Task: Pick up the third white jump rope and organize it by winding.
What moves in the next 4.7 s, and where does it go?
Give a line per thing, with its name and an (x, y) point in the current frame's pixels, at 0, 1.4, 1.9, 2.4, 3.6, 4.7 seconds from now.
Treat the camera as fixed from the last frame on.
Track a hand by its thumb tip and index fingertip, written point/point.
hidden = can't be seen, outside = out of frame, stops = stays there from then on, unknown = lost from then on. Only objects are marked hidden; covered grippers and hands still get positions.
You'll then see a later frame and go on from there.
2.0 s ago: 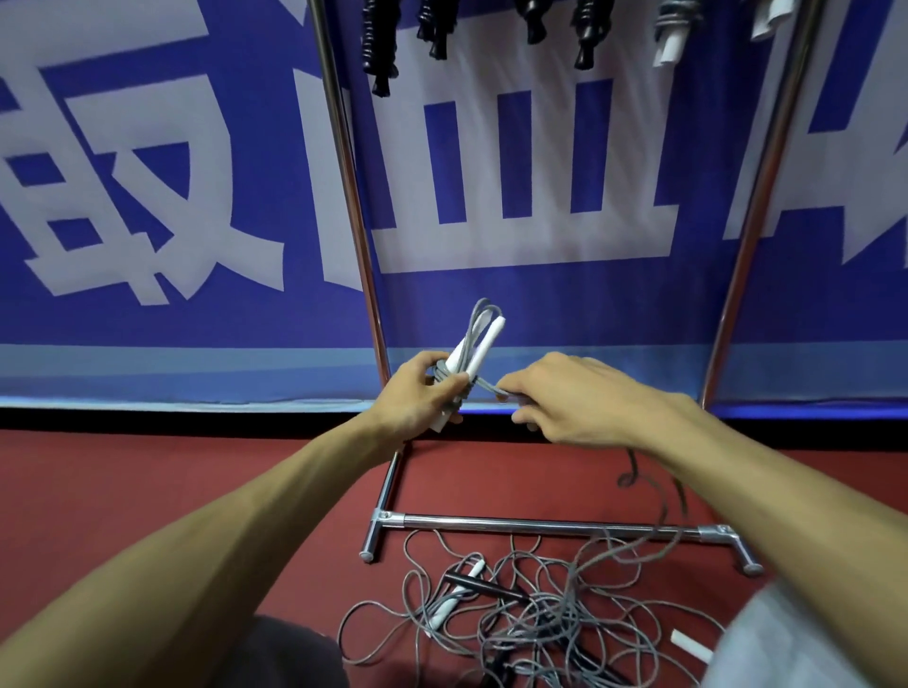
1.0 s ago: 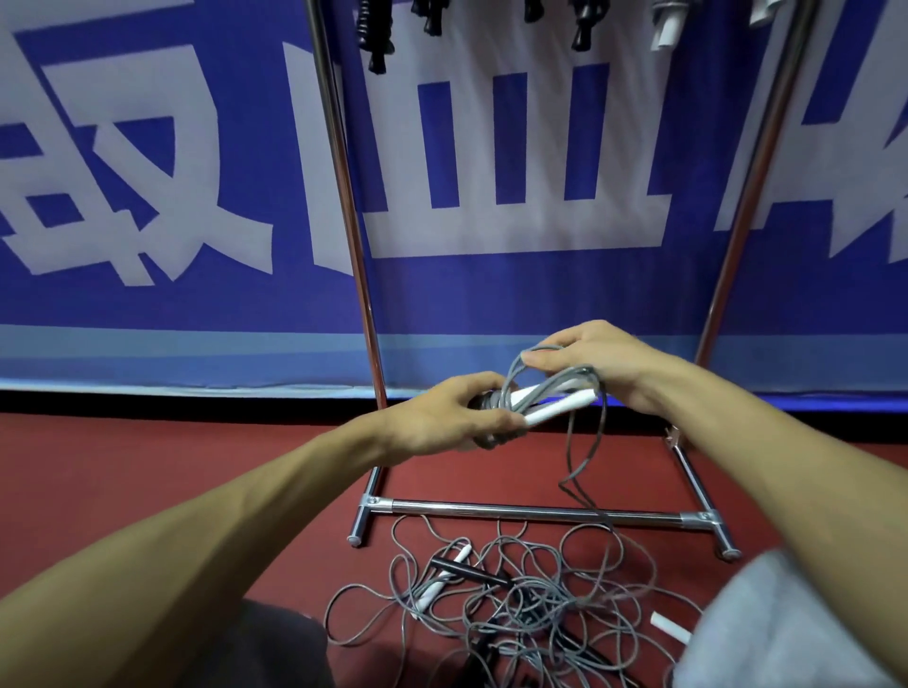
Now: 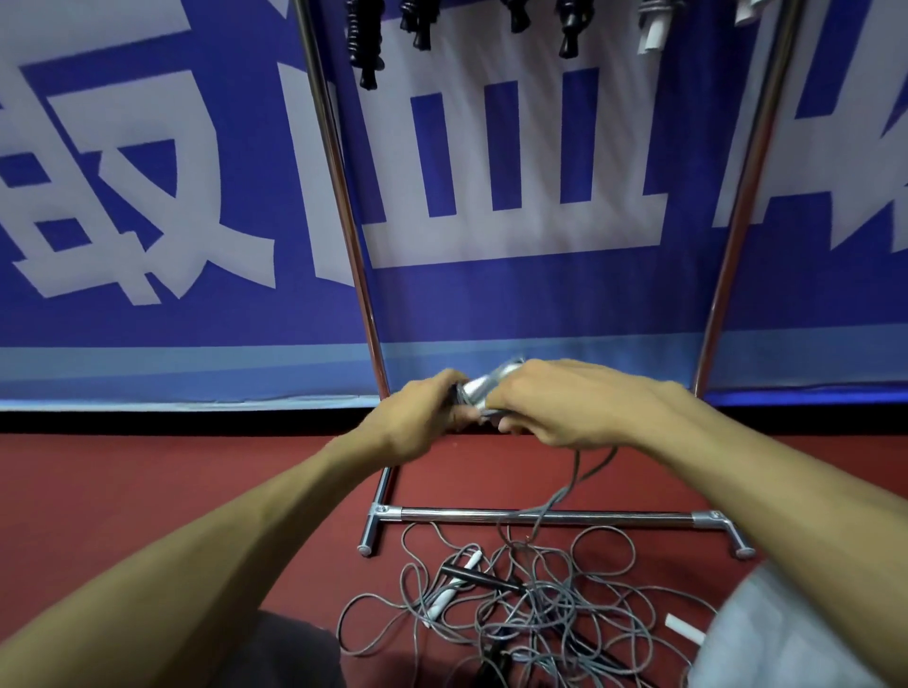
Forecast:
white-handled jump rope with gray cord: (481, 393) (461, 346) (461, 385) (533, 435) (520, 407) (463, 382)
left hand: (480, 409)/(469, 396) (461, 330)/(476, 338) (464, 405)/(450, 385) (520, 460)/(525, 437) (523, 372)/(542, 400) (472, 383)/(466, 379)
right hand: (502, 418)/(505, 430) (512, 414)/(533, 421) (483, 417)/(501, 430) (529, 348)/(527, 368) (552, 377)/(553, 396) (545, 399)/(529, 414)

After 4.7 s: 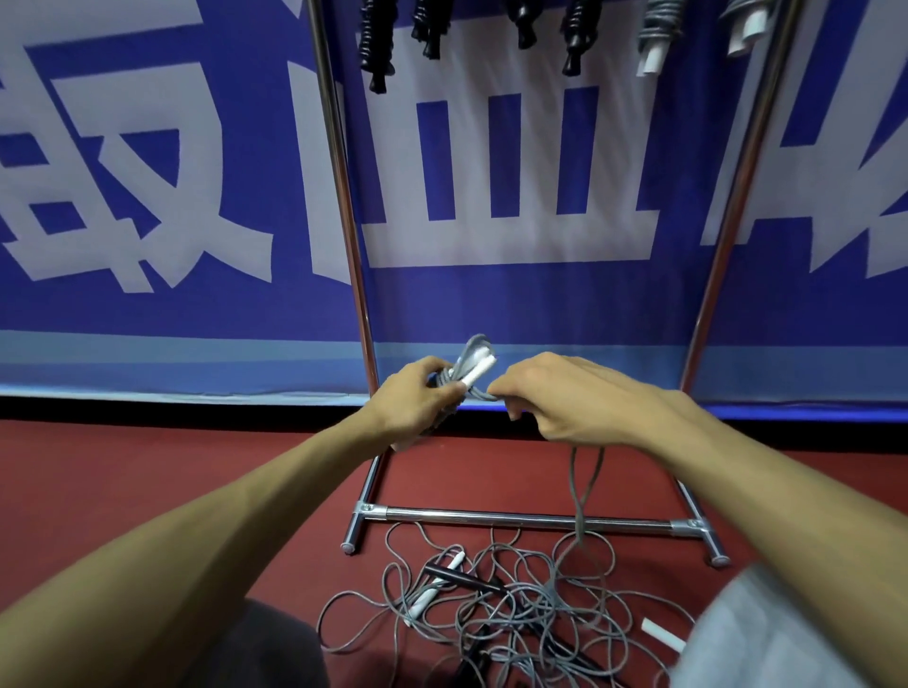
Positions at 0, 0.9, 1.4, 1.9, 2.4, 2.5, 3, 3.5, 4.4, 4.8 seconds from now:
white-handled jump rope with gray cord: (457, 380) (504, 406) (431, 355) (476, 427) (494, 399) (484, 391) (433, 377) (479, 457) (434, 377) (410, 364)
left hand: (466, 382)/(460, 378) (524, 411)/(518, 421) (440, 329)/(443, 324) (476, 445)/(472, 426) (532, 415)/(510, 412) (517, 386)/(503, 391) (457, 355)/(460, 340) (493, 487)/(492, 464) (454, 347)/(460, 325) (432, 341)/(432, 331)
right hand: (536, 400)/(520, 413) (543, 379)/(538, 395) (488, 385)/(502, 409) (487, 384)/(480, 398) (513, 367)/(517, 381) (526, 360)/(525, 386) (510, 403)/(502, 403) (479, 419)/(472, 422) (484, 352)/(503, 372) (457, 365)/(472, 382)

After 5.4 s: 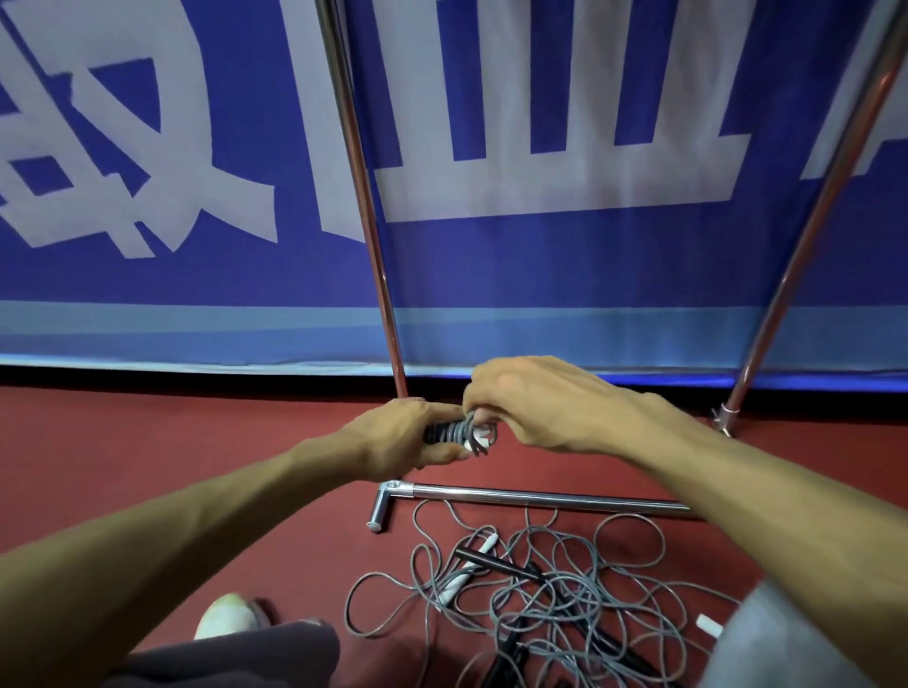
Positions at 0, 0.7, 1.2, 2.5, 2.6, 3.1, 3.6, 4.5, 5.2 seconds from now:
white-handled jump rope with gray cord: (454, 431) (476, 413) (466, 412) (456, 374) (457, 378) (465, 384) (479, 357) (457, 408) (537, 264)
left hand: (474, 451)/(470, 445) (527, 397)/(522, 407) (515, 383)/(524, 380) (485, 326)/(498, 296) (489, 328)/(500, 300) (491, 334)/(487, 322) (503, 355)/(499, 297) (488, 417)/(478, 410) (589, 58)/(601, 101)
right hand: (483, 410)/(471, 421) (523, 353)/(513, 374) (523, 304)/(532, 310) (510, 310)/(509, 299) (519, 294)/(508, 307) (501, 321)/(497, 328) (505, 318)/(515, 290) (505, 322)/(520, 330) outside

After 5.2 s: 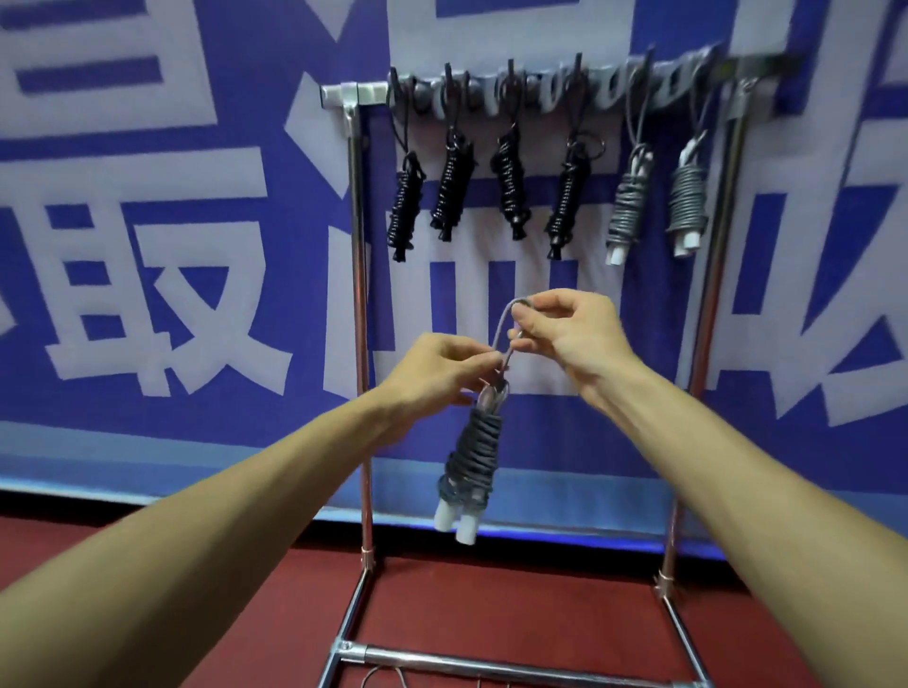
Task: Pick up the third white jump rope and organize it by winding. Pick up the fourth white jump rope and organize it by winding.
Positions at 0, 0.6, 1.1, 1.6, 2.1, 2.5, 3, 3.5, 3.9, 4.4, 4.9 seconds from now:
white-handled jump rope with gray cord: (472, 454) (599, 269) (695, 185) (684, 209) (691, 205) stops
white-handled jump rope with gray cord: outside outside outside outside outside outside outside outside outside (524, 505) (442, 391)
left hand: (498, 355)/(507, 371) (645, 119)/(652, 146) (703, 60)/(711, 80) (695, 124)/(700, 118) (617, 419)/(631, 415) (590, 648)/(600, 656) outside outside outside (532, 518)/(524, 515) (458, 394)/(464, 405)
right hand: (512, 311)/(515, 309) (698, 100)/(687, 96) (742, 32)/(735, 29) (720, 95)/(720, 70) (646, 382)/(633, 373) (631, 614)/(628, 622) outside outside outside (528, 465)/(521, 461) (499, 422)/(479, 453)

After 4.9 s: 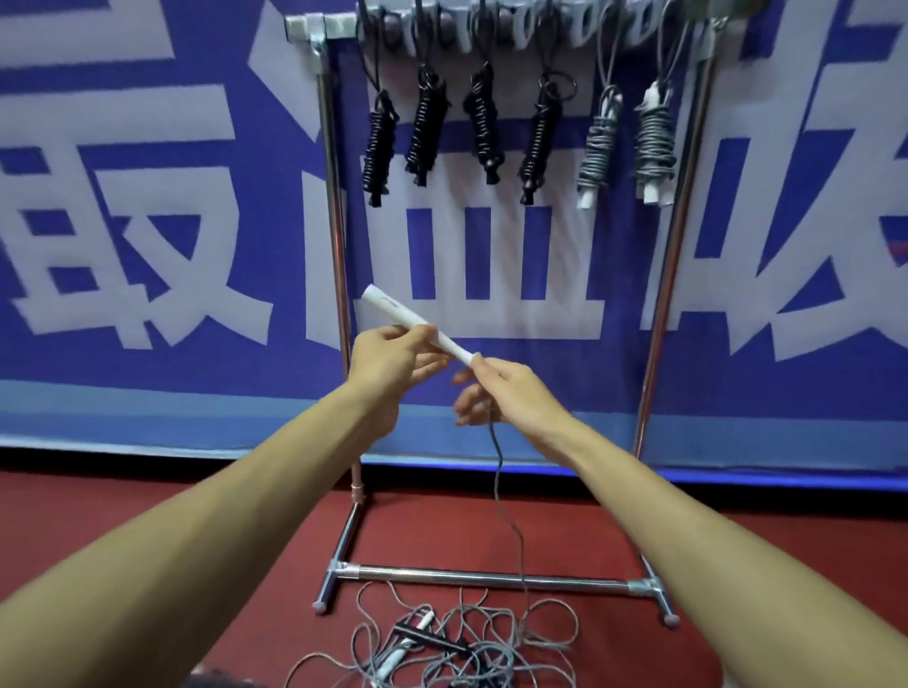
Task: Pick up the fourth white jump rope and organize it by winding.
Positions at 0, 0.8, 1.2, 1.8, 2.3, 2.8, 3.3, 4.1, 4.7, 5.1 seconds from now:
white-handled jump rope with gray cord: (418, 326) (443, 413) (390, 440) (456, 512) (443, 465) (395, 452) (438, 512) (405, 441) (417, 498) (444, 499)
left hand: (433, 328)/(439, 338) (445, 432)/(443, 436) (401, 436)/(397, 440) (475, 535)/(487, 522) (461, 461)/(457, 465) (413, 438)/(413, 441) (457, 533)/(466, 524) (428, 429)/(428, 431) (438, 512)/(448, 496) (460, 514)/(456, 519)
right hand: (471, 354)/(453, 382) (460, 437)/(467, 437) (462, 508)/(470, 516) (483, 441)/(490, 429) (480, 483)/(467, 479) (464, 500)/(458, 497) (483, 432)/(477, 424) (458, 512)/(440, 511) (474, 447)/(466, 439) (498, 419)/(495, 412)

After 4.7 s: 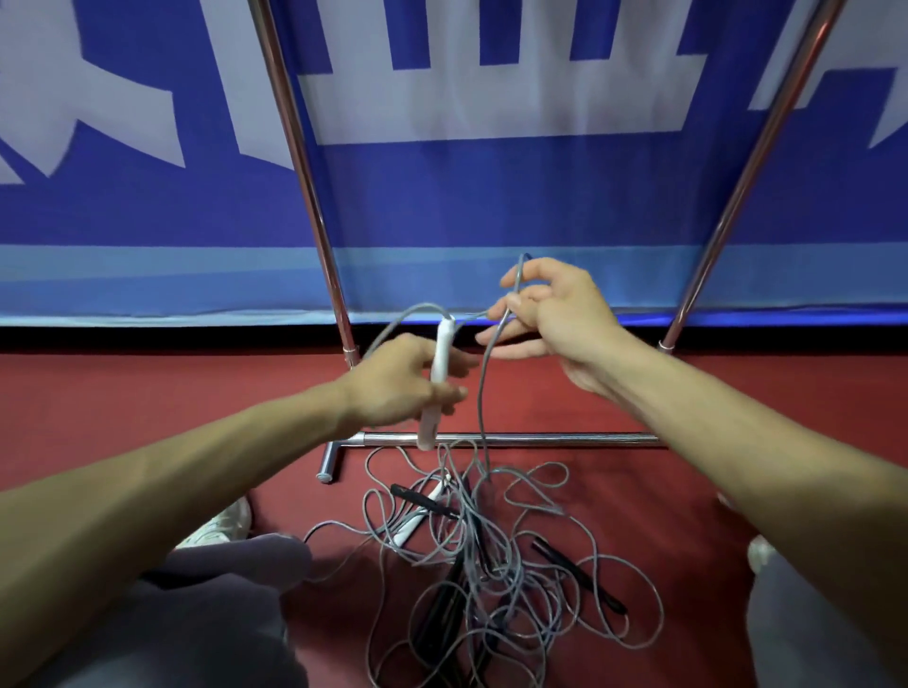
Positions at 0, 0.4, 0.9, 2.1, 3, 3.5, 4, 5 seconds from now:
white-handled jump rope with gray cord: (437, 383) (473, 384) (447, 322) (417, 285) (475, 399) (479, 343) (427, 267) (476, 383)
left hand: (464, 390)/(474, 368) (494, 391)/(488, 398) (473, 308)/(478, 312) (438, 262)/(444, 273) (509, 399)/(508, 402) (517, 334)/(518, 338) (441, 230)/(449, 237) (505, 386)/(525, 379)
right hand: (513, 299)/(503, 286) (555, 252)/(551, 240) (522, 332)/(497, 335) (521, 304)/(516, 310) (536, 296)/(515, 277) (600, 265)/(583, 267) (487, 343)/(505, 285) (569, 262)/(582, 240)

